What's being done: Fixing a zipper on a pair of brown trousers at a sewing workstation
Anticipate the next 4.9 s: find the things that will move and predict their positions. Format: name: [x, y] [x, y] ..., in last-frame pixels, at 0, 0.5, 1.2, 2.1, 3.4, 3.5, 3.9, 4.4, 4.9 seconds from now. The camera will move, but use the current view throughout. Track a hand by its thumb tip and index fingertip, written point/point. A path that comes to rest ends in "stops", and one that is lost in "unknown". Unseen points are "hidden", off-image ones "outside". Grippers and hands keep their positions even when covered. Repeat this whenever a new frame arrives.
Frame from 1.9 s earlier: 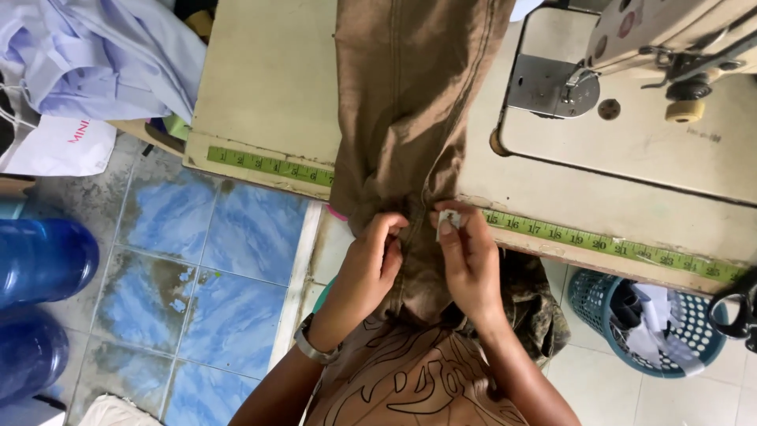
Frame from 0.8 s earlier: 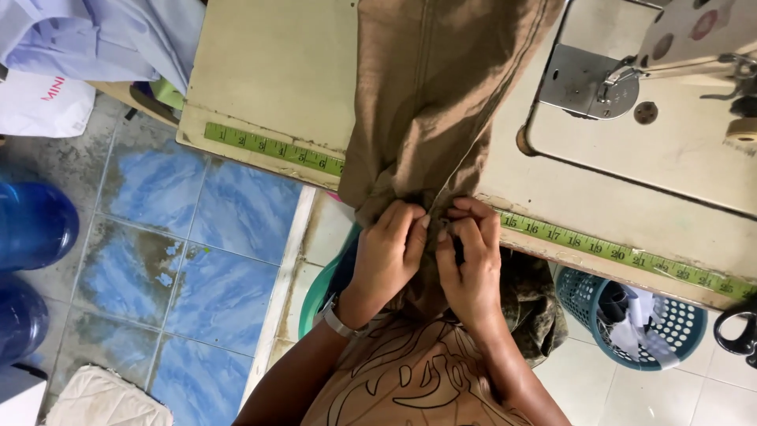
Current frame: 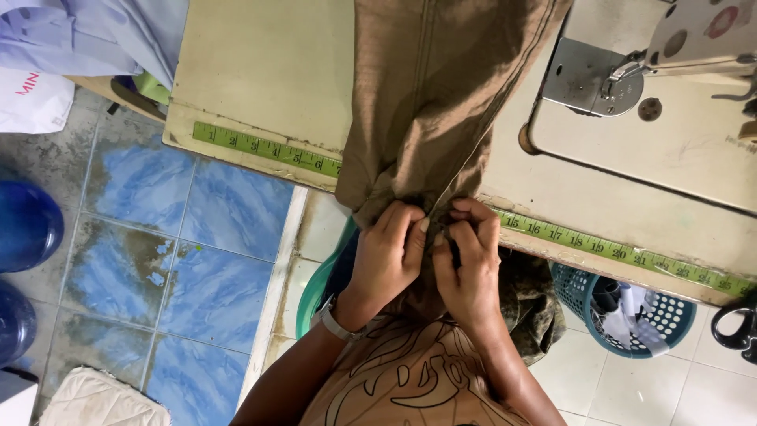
brown trousers: [423, 154] [424, 154] [424, 150] [421, 158] [421, 160] [420, 160] [423, 166] stops
small razor blade: [444, 232] [443, 232] [472, 213] [440, 236] [438, 240] [446, 241] [457, 253] [442, 248] [438, 246]
left hand: [425, 218]/[422, 226] [424, 215]/[423, 225] [437, 224]/[431, 225] [426, 225]/[422, 232] [424, 223]/[423, 231] [426, 228]/[423, 233] [432, 238]/[415, 241] [425, 238]/[426, 240] [424, 238]/[425, 243]
right hand: [442, 237]/[443, 239] [443, 239]/[446, 243] [473, 216]/[464, 212] [439, 241]/[445, 247] [436, 247]/[441, 252] [443, 247]/[446, 253] [455, 256]/[455, 257] [443, 253]/[447, 260] [438, 254]/[442, 260]

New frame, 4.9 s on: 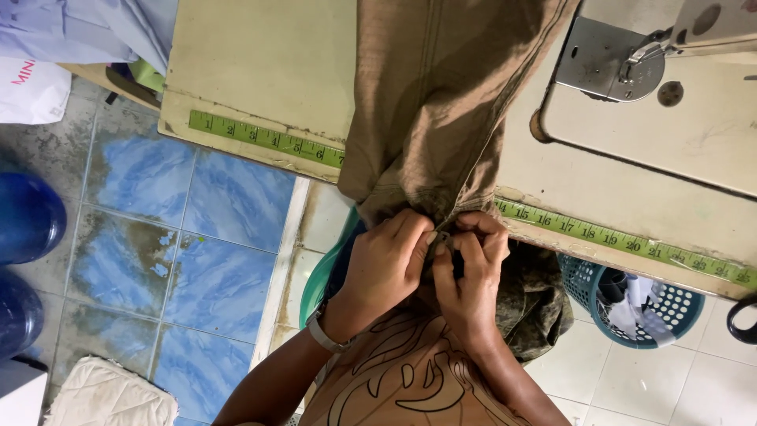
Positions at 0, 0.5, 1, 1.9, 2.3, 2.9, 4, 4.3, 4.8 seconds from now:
brown trousers: [428, 159] [428, 157] [428, 158] [430, 160] [428, 160] [426, 161] [449, 130] [473, 123] [569, 118]
left hand: [430, 231]/[430, 235] [428, 228]/[427, 236] [427, 229]/[425, 236] [423, 245]/[422, 245] [420, 244]/[423, 247] [417, 240]/[419, 250] [419, 166]/[419, 172] [473, 150]/[455, 161] [613, 11]/[571, 5]
right hand: [444, 247]/[448, 254] [440, 249]/[447, 258] [440, 248]/[447, 260] [445, 250]/[452, 260] [440, 252]/[443, 262] [436, 252]/[442, 264] [490, 290]/[487, 286] [498, 288]/[501, 287] [673, 212]/[674, 218]

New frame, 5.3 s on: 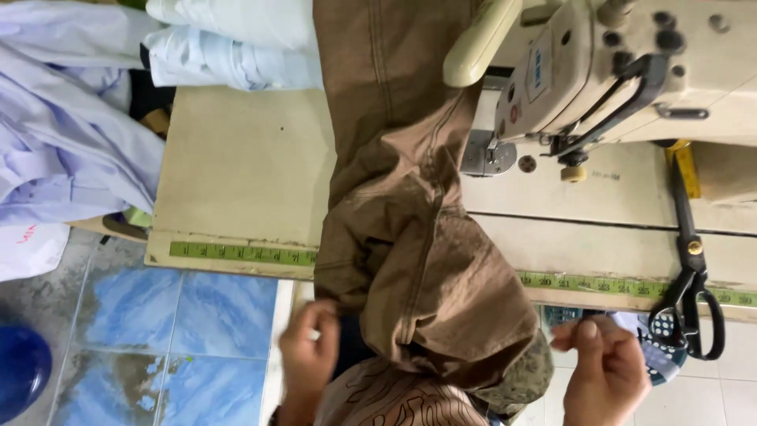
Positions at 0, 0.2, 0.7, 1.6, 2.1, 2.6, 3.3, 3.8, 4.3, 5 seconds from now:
brown trousers: [414, 195] [416, 214] [403, 238] [436, 240] [428, 240] [426, 236] [427, 242] [429, 235] [425, 243] [421, 243]
small razor blade: hidden [586, 361] hidden hidden hidden [475, 288] [490, 289] [482, 266] [454, 276] [426, 281]
left hand: [330, 310]/[336, 309] [386, 325]/[388, 323] [448, 366]/[456, 350] [349, 288]/[336, 291] [341, 284]/[330, 295] [391, 289]/[391, 276] [447, 276]/[431, 270] [424, 261]/[417, 268] [422, 275]/[416, 280] [409, 278]/[410, 287]
right hand: [593, 324]/[585, 336] [585, 359]/[575, 362] [502, 370]/[493, 361] [696, 316]/[693, 312] [488, 301]/[479, 293] [478, 285]/[470, 287] [493, 286]/[480, 288] [488, 265]/[474, 265] [457, 273]/[452, 282] [428, 284]/[429, 288]

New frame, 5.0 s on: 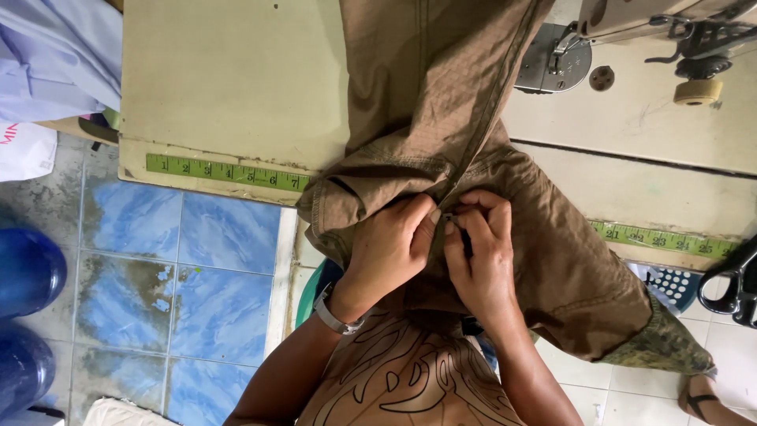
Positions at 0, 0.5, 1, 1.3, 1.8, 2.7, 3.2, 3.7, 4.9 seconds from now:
small razor blade: [451, 219] [449, 220] [448, 222] [443, 223] [443, 227] [456, 232] [445, 230] stops
right hand: [454, 223]/[454, 228] [451, 225]/[453, 232] [450, 226]/[452, 232] [444, 230]/[449, 233] [443, 234]/[449, 239] [455, 234]/[460, 242] [448, 233]/[454, 241] [443, 234]/[450, 239] [439, 237]/[447, 244]

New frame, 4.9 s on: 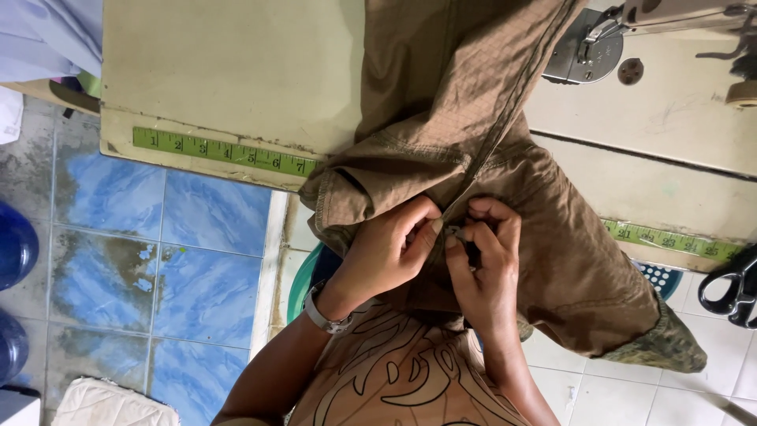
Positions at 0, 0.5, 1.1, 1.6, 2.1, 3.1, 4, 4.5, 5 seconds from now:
brown trousers: [464, 168] [464, 172] [471, 178] [467, 178] [469, 179] [476, 164] [471, 168] [479, 159] [479, 150]
small razor blade: [453, 232] [481, 251] [454, 245] [451, 245] [449, 248] hidden [534, 216] [536, 204] [532, 181]
left hand: [439, 221]/[439, 228] [446, 238]/[439, 236] [437, 242]/[436, 249] [436, 238]/[433, 248] [436, 237]/[430, 252] [444, 186]/[452, 140] [339, 239]/[339, 246] [318, 190]/[290, 186] [449, 253]/[464, 214]
right hand: [453, 237]/[461, 244] [477, 247]/[472, 256] [454, 249]/[460, 258] [451, 249]/[456, 256] [450, 253]/[456, 258] [527, 189]/[528, 163] [544, 218]/[531, 213] [538, 205]/[528, 196] [528, 185]/[516, 179]

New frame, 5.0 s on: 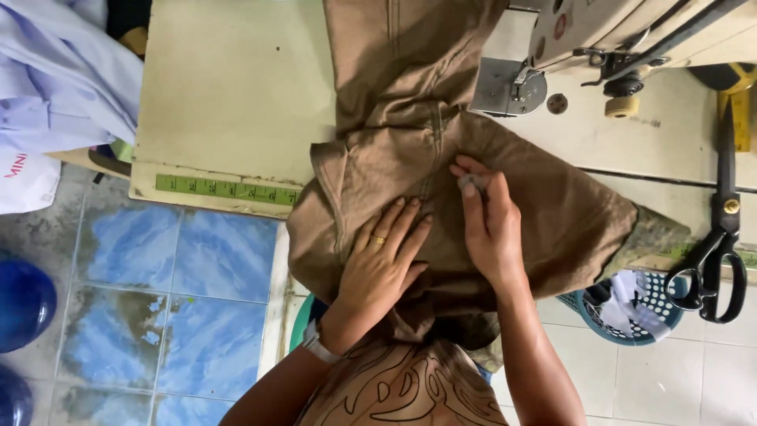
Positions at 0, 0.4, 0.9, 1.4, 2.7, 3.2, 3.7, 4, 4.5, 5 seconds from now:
brown trousers: [432, 166] [429, 163] [432, 160] [435, 157] [427, 147] [423, 149] [433, 161] [443, 163] [439, 162] [433, 161]
small razor blade: [472, 183] [471, 200] [472, 190] [476, 190] [425, 195] [447, 190] [461, 203] [482, 209] [439, 216] [427, 217]
left hand: [423, 258]/[429, 221] [431, 206]/[412, 201] [434, 188]/[414, 187] [429, 189]/[417, 192] [415, 187]/[413, 191] [401, 193]/[407, 192] [413, 211]/[418, 203] [442, 206]/[423, 208] [421, 210]/[419, 213] [416, 209]/[415, 212]
right hand: [469, 187]/[460, 183] [471, 198]/[464, 187] [476, 189]/[466, 185] [473, 186]/[462, 188] [428, 200]/[430, 207] [447, 186]/[445, 196] [465, 196]/[459, 210] [482, 208]/[469, 213] [438, 220]/[442, 224] [427, 222]/[433, 228]

